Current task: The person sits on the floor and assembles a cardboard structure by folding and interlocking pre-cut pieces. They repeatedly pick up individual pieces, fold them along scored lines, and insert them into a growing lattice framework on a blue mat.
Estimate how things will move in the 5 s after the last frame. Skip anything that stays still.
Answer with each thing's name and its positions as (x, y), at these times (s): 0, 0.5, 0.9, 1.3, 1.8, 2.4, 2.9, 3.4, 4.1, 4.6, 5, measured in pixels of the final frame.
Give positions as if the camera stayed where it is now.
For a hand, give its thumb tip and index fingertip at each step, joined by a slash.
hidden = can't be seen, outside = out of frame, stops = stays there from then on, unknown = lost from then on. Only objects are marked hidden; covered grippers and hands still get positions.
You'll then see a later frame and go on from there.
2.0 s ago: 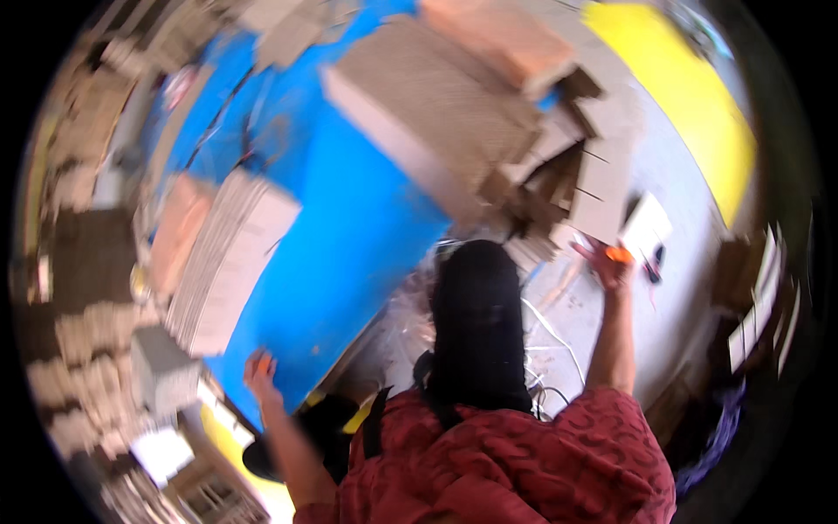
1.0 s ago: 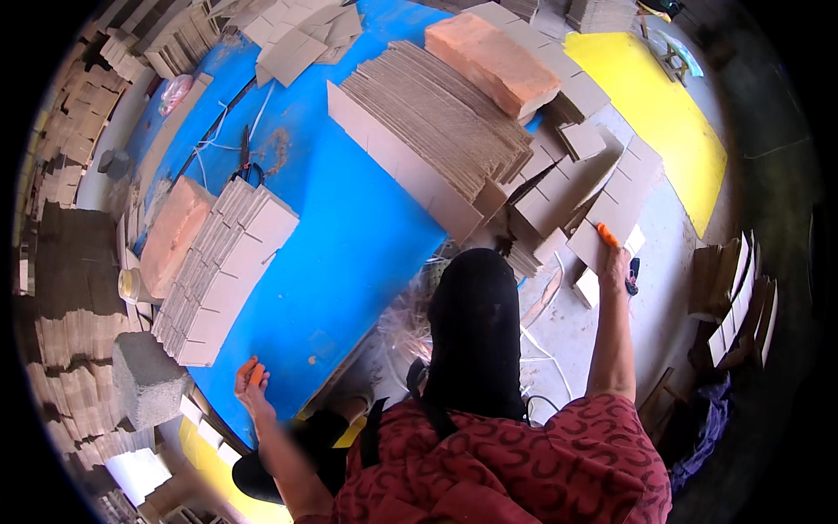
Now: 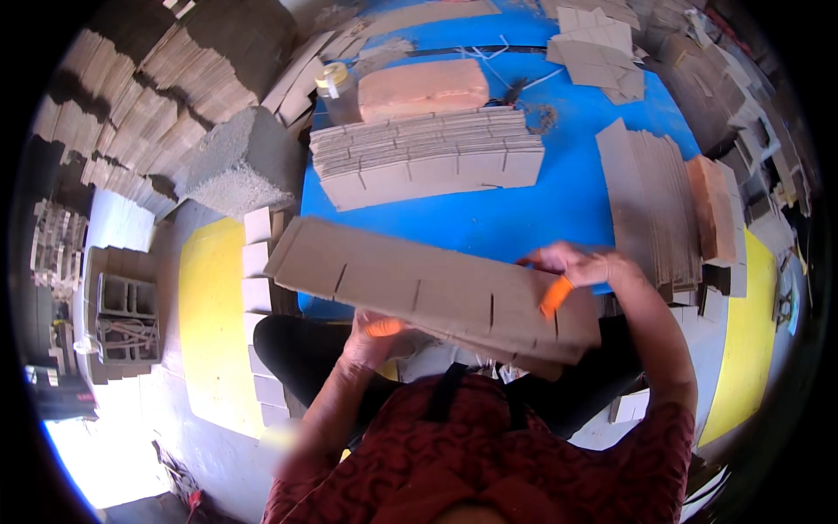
bundle of slotted cardboard strips: (432, 291) (408, 225) (410, 192) (416, 192) (408, 194) (419, 193) (419, 193) hidden hidden hidden hidden
three-slot cardboard strip: hidden hidden hidden hidden hidden hidden (636, 173) (420, 183) (386, 206) (385, 208) (376, 236)
long slotted cardboard strip: hidden hidden hidden hidden hidden hidden hidden (397, 213) (497, 241) (502, 243) (500, 257)
long slotted cardboard strip: hidden hidden hidden hidden hidden hidden hidden hidden hidden (439, 195) (466, 231)
left hand: (399, 318)/(399, 277) (406, 266)/(402, 249) (337, 222)/(288, 192) (343, 220)/(317, 182) (347, 222)/(314, 181) (330, 226)/(295, 202) (321, 230)/(315, 204) (337, 220)/(339, 211) (407, 275)/(403, 265) (345, 216)/(338, 206) (391, 262)/(384, 256)
right hand: (540, 306)/(518, 270) (483, 255)/(462, 206) (512, 174)/(515, 134) (545, 148)/(543, 152) (532, 156)/(531, 137) (619, 209)/(641, 174) (665, 193)/(665, 169) (480, 219)/(472, 171) (431, 236)/(425, 193) (453, 252)/(430, 207) (441, 265)/(417, 232)

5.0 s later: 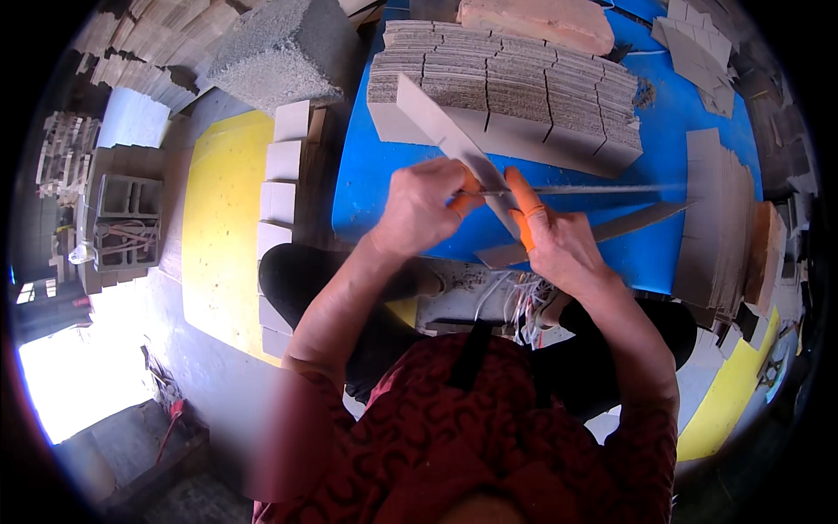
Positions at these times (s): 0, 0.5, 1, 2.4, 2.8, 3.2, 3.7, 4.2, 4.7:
three-slot cardboard strip: (471, 164) (510, 174) (498, 166) (394, 186) stops
long slotted cardboard strip: (602, 232) (625, 235) (621, 233) (545, 230) (557, 244) (558, 243) (527, 248) stops
long slotted cardboard strip: (576, 190) (582, 201) (577, 197) (485, 201) stops
long slotted cardboard strip: hidden (512, 129) (523, 140) (463, 142) (463, 142) (463, 142) (463, 142) (450, 155) (469, 158)
three-slot cardboard strip: hidden hidden hidden (712, 214) (718, 213) (684, 199) (649, 185) (622, 189) (598, 203)
left hand: (471, 198)/(467, 189) (404, 108)/(399, 98) (421, 134)/(413, 124) (522, 241)/(534, 212) (541, 245)/(546, 236) (541, 245)/(546, 236) (557, 244)/(559, 211) (500, 176)/(501, 159) (498, 188)/(501, 168)
right hand: (529, 218)/(519, 172) (554, 231)/(556, 189) (549, 231)/(548, 184) (725, 221)/(735, 208) (724, 244)/(729, 215) (672, 252)/(685, 214) (628, 236)/(643, 200) (618, 242)/(628, 208) (594, 235)/(591, 203)

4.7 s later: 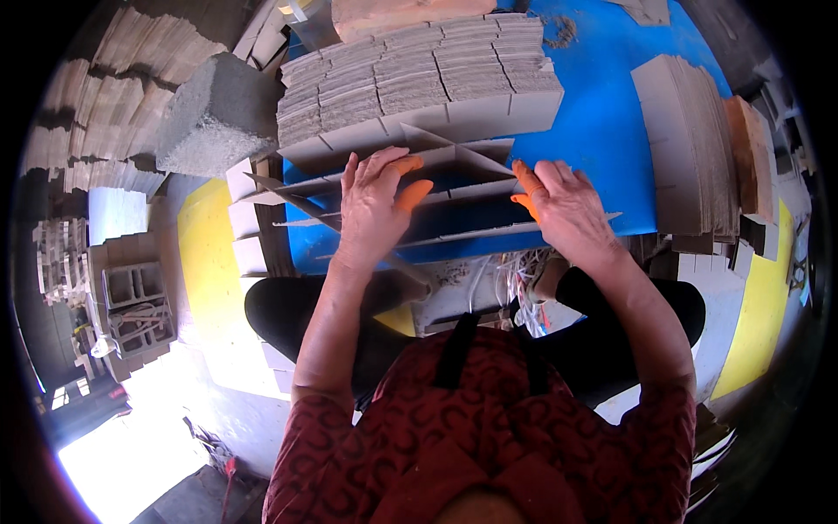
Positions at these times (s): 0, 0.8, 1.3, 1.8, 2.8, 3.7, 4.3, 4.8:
three-slot cardboard strip: (325, 219) (325, 219) (325, 219) (325, 219) (325, 219) (325, 219) (336, 217) (202, 226)
long slotted cardboard strip: (465, 236) (469, 238) (463, 238) (457, 241) (468, 240) (459, 245) (447, 229) (188, 235)
long slotted cardboard strip: (439, 196) (439, 196) (439, 196) (439, 196) (439, 196) (439, 196) (445, 219) (200, 227)
long slotted cardboard strip: (380, 168) (367, 178) (367, 178) (367, 178) (367, 178) (367, 178) (394, 224) (195, 231)
three-slot cardboard strip: (498, 168) (494, 172) (494, 172) (494, 172) (494, 172) (494, 172) (492, 231) (186, 237)
three-slot cardboard strip: hidden (572, 118) (450, 152) (439, 175) (468, 185) (468, 185) (464, 223) (195, 231)
three-slot cardboard strip: hidden hidden hidden hidden (630, 112) (384, 189) (400, 222) (192, 233)
left hand: (418, 185)/(414, 165) (420, 249)/(416, 237) (423, 248)/(417, 240) (424, 252)/(419, 241) (426, 249)/(424, 242) (432, 257)/(431, 250) (420, 233)/(428, 193) (186, 294)/(173, 281)
right hand: (539, 198)/(523, 166) (637, 194)/(643, 143) (535, 197)/(503, 136) (493, 207)/(463, 161) (676, 198)/(685, 159) (468, 240)/(431, 193) (493, 238)/(496, 207) (693, 161)/(701, 141)

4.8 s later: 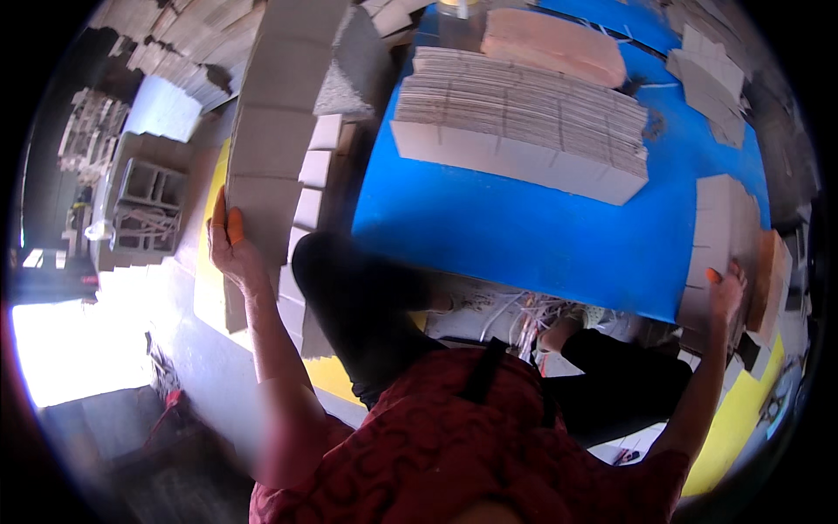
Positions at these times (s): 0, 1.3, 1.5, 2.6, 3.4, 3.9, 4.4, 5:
three-slot cardboard strip: (711, 255) (549, 143) (541, 133) (538, 157) (512, 163) (480, 181) (514, 190) (490, 211)
long slotted cardboard strip: hidden (504, 150) (520, 185) (617, 225) (609, 243) (600, 255) (618, 259) (614, 258)
long slotted cardboard strip: hidden hidden hidden hidden (547, 161) (569, 206) (580, 213) (571, 216)
long slotted cardboard strip: hidden hidden hidden hidden hidden hidden (528, 155) (542, 185)
left hand: (234, 214)/(225, 195) (427, 130)/(434, 116) (470, 181)/(472, 169) (513, 244)/(511, 236) (444, 146)/(443, 136) (488, 218)/(482, 213) (429, 125)/(430, 112) (450, 188)/(443, 177)
right hand: (719, 273)/(732, 257) (579, 204)/(592, 145) (572, 201)/(588, 139) (549, 208)/(572, 153) (553, 237)/(554, 170) (535, 253)/(528, 191) (556, 254)/(557, 208) (528, 256)/(522, 211)

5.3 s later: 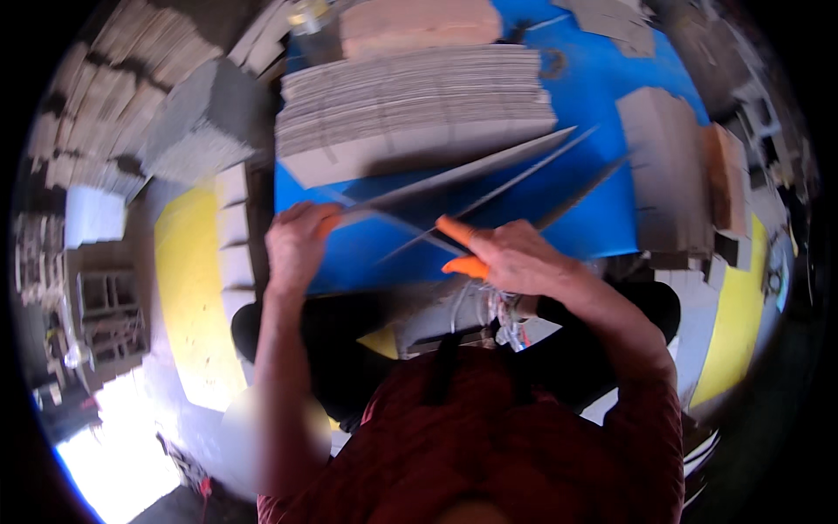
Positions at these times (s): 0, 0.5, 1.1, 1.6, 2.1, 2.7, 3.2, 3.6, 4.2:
three-slot cardboard strip: (412, 229) (321, 232) stops
long slotted cardboard strip: (557, 212) (482, 257) (485, 241) (493, 242) (478, 256) stops
long slotted cardboard strip: (498, 191) (413, 215) (413, 215) (413, 215) (433, 205) (425, 219) stops
long slotted cardboard strip: (445, 178) (389, 169) (389, 169) (389, 169) (389, 169) (377, 187) stops
three-slot cardboard strip: hidden (645, 174) (684, 146) (561, 141) (502, 157) (496, 171) (509, 207) stops
three-slot cardboard strip: hidden hidden hidden hidden hidden hidden hidden (674, 133) (540, 164)
three-slot cardboard strip: hidden hidden hidden hidden hidden hidden hidden (674, 133) (375, 213)
left hand: (329, 217)/(329, 207) (412, 264)/(404, 214) (469, 247)/(473, 236) (474, 249)/(476, 234) (472, 229)/(468, 205) (419, 196)/(419, 181) (414, 228)/(411, 200) (417, 279)/(413, 254) (374, 268)/(377, 247)
right hand: (466, 263)/(451, 215) (658, 164)/(674, 145) (700, 173)/(703, 149) (603, 187)/(604, 145) (545, 196)/(541, 150) (542, 212)/(534, 166) (610, 162)/(615, 135) (700, 181)/(705, 159) (597, 230)/(599, 191)

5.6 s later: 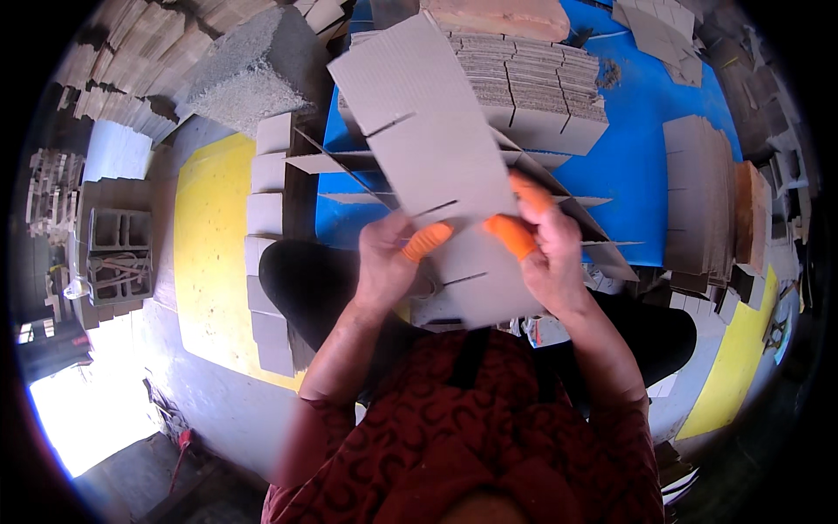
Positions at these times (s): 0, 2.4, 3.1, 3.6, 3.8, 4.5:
three-slot cardboard strip: (435, 170) (440, 199) stops
right hand: (509, 222)/(510, 174) (567, 429)/(571, 434) (523, 442)/(522, 446) (526, 442)/(524, 445) (529, 442)/(527, 445) (568, 387)/(562, 377)

